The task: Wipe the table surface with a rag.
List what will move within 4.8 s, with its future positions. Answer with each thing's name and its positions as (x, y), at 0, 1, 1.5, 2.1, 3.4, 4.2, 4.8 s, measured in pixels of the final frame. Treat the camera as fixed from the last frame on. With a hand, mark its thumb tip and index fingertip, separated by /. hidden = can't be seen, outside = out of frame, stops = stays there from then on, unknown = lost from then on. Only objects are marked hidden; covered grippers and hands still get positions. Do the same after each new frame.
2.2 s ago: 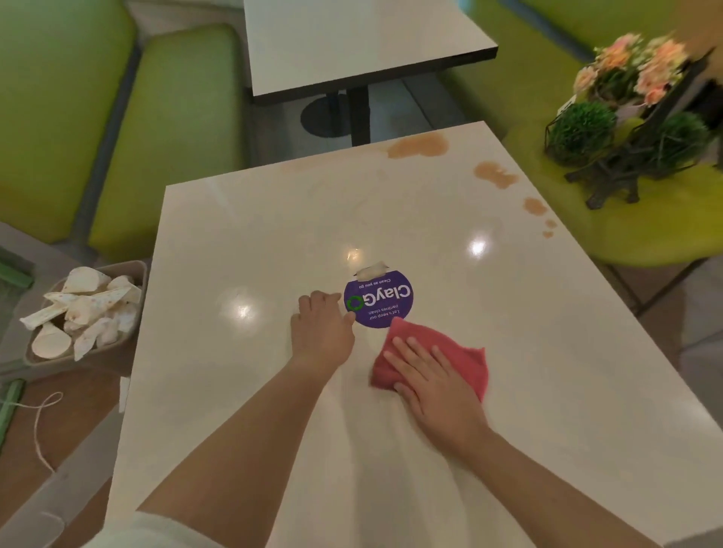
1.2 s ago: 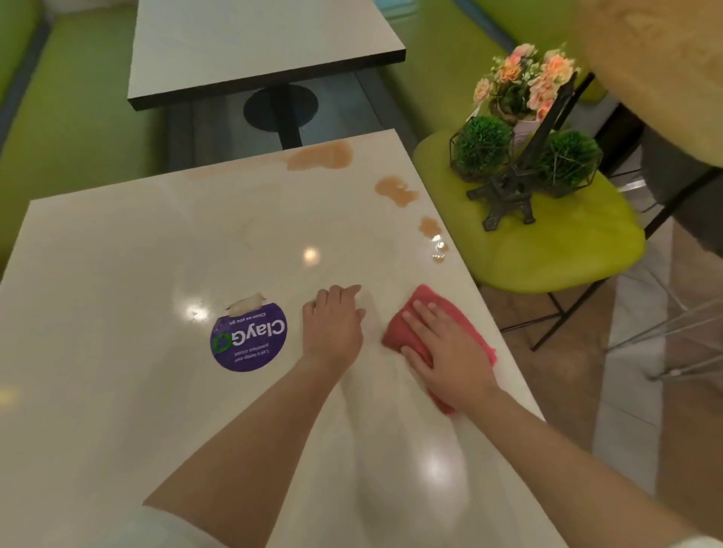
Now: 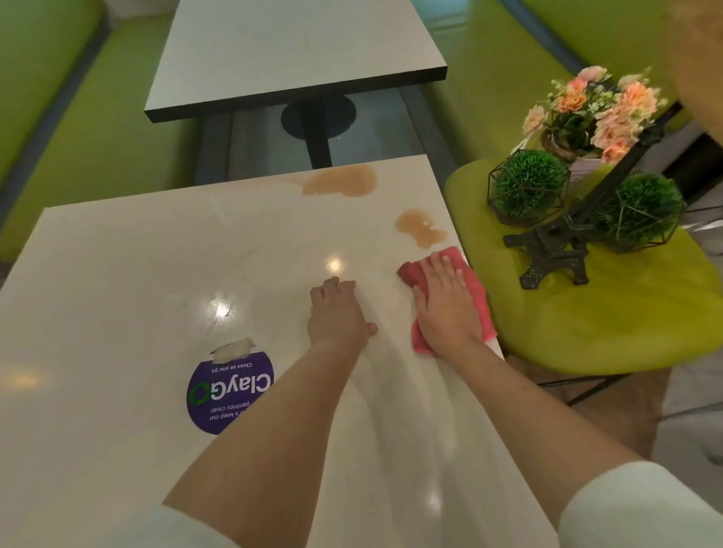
pink rag: (447, 301) (434, 322) (450, 299) (463, 304) (414, 249) (401, 253) (426, 226)
left hand: (371, 320)/(348, 277) (374, 319)/(347, 276) (373, 318)/(348, 276) (375, 313)/(347, 277) (339, 246)/(323, 226) (340, 244)/(324, 226) (337, 233)/(319, 222)
right hand: (421, 285)/(428, 258) (406, 313)/(401, 283) (427, 284)/(442, 259) (440, 296)/(456, 274) (380, 238)/(377, 222) (367, 244)/(361, 223) (399, 214)/(398, 197)

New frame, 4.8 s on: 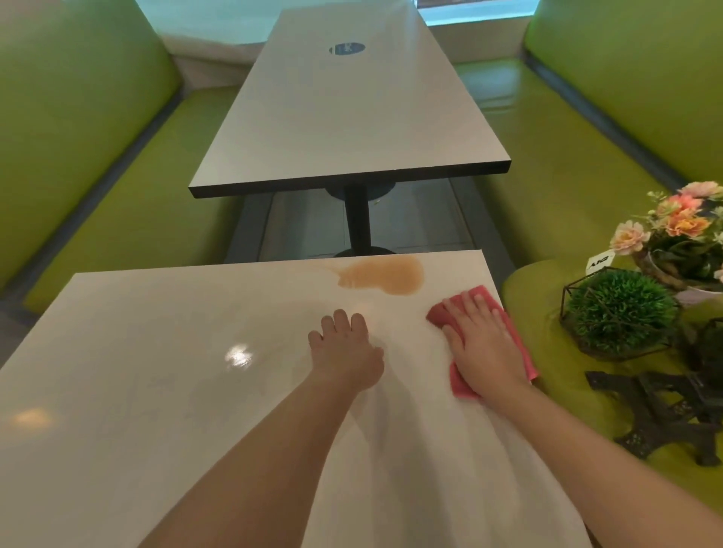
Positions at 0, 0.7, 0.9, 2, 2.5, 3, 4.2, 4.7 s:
pink rag: (483, 341) (442, 367) (467, 324) (426, 313) (438, 313) (453, 305) (415, 321) (411, 327)
left hand: (375, 340)/(354, 321) (349, 317)/(353, 312) (349, 319)/(353, 313) (351, 317)/(332, 293) (351, 317)/(334, 293) (349, 315)/(333, 294) (341, 311)/(330, 290) (287, 322)/(285, 306)
right hand: (451, 324)/(449, 299) (399, 357)/(391, 325) (432, 303)/(449, 279) (391, 302)/(392, 272) (405, 297)/(403, 274) (423, 290)/(422, 266) (383, 310)/(371, 288) (379, 319)/(374, 294)

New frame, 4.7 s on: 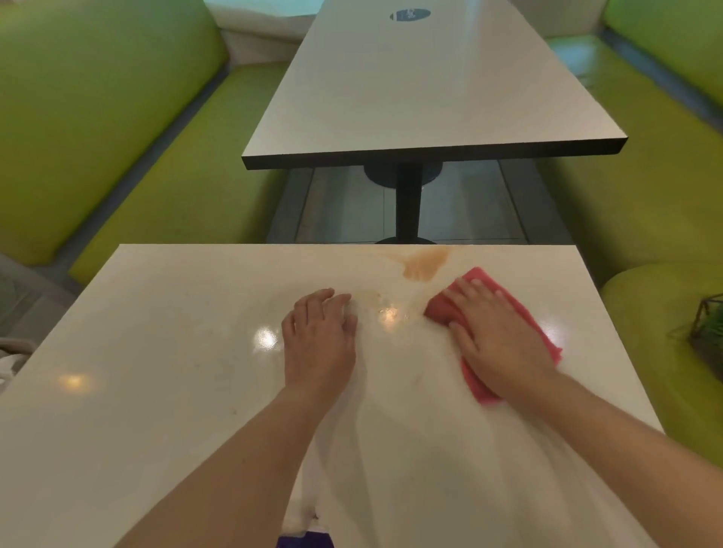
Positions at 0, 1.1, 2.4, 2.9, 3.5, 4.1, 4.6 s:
pink rag: (494, 333) (463, 299) (456, 293) (453, 282) (478, 283) (456, 336) (443, 337)
right hand: (455, 320)/(446, 290) (423, 283)/(416, 262) (418, 272)/(418, 253) (406, 265)/(425, 240) (446, 259)/(469, 240) (413, 319)/(417, 285) (386, 314)/(399, 283)

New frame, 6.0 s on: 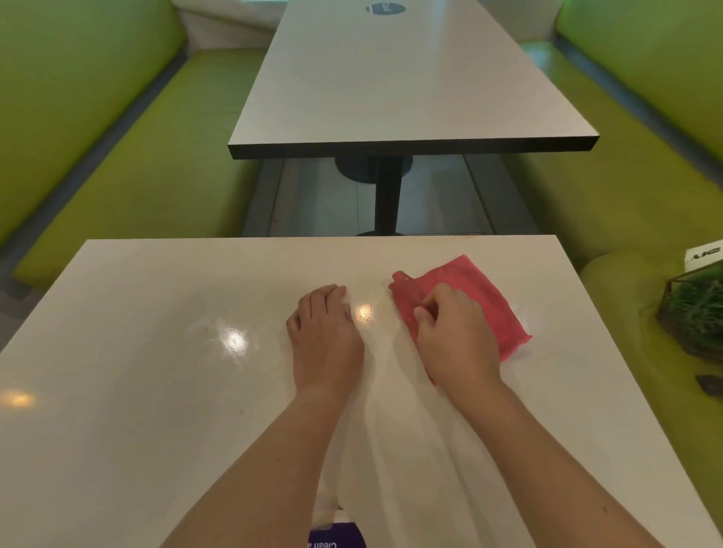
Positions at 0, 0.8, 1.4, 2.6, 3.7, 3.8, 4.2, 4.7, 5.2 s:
pink rag: (459, 316) (443, 329) (475, 311) (528, 259) (466, 297) (510, 295) (480, 299) (503, 288) (551, 288)
right hand: (422, 304)/(425, 311) (479, 280)/(474, 275) (428, 303)/(428, 271) (500, 233)/(503, 235) (429, 276)/(432, 251) (470, 274)/(476, 249) (438, 275)/(448, 250) (473, 262)/(486, 241) (524, 257)/(542, 241)

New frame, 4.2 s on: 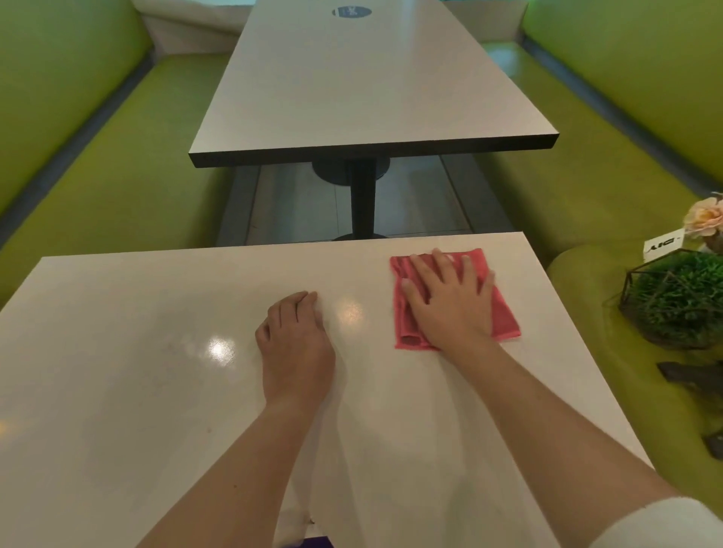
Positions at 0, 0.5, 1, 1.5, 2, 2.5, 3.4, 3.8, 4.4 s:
pink rag: (451, 299) (474, 286) (520, 284) (568, 413) (527, 407) (391, 385) (471, 410) (494, 436) (600, 477)
left hand: (309, 317)/(309, 300) (308, 317)/(308, 299) (308, 318)/(308, 300) (324, 334)/(314, 309) (289, 463)/(288, 430) (290, 490)/(293, 435) (292, 479)/(291, 420) (285, 462)/(289, 418) (288, 474)/(287, 417)
right hand: (408, 278)/(418, 252) (443, 262)/(456, 240) (492, 255)/(509, 238) (529, 378)/(546, 351) (486, 381)/(485, 341) (348, 369)/(348, 330) (429, 388)/(427, 347) (451, 409)/(459, 365) (546, 447)/(545, 398)

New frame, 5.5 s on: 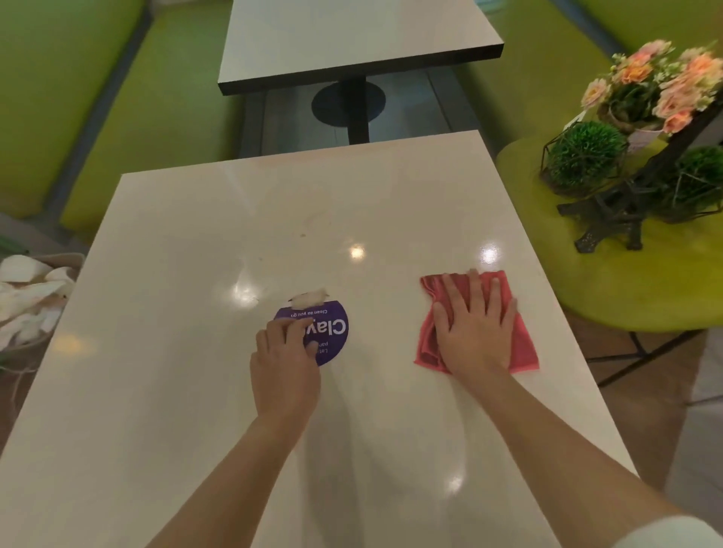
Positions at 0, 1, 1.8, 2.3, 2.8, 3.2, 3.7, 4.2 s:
pink rag: (474, 323) (421, 378) (454, 398) (555, 435) (429, 495) (547, 524) outside outside
left hand: (306, 348)/(302, 327) (328, 366)/(316, 331) (329, 365)/(317, 329) (326, 374)/(320, 344) (341, 514)/(306, 425) (337, 510)/(307, 428) stops
right hand: (441, 305)/(449, 279) (390, 368)/(392, 336) (420, 381)/(426, 347) (521, 412)/(520, 374) (387, 475)/(393, 428) (512, 491)/(517, 441) outside/(391, 502) outside/(547, 524)

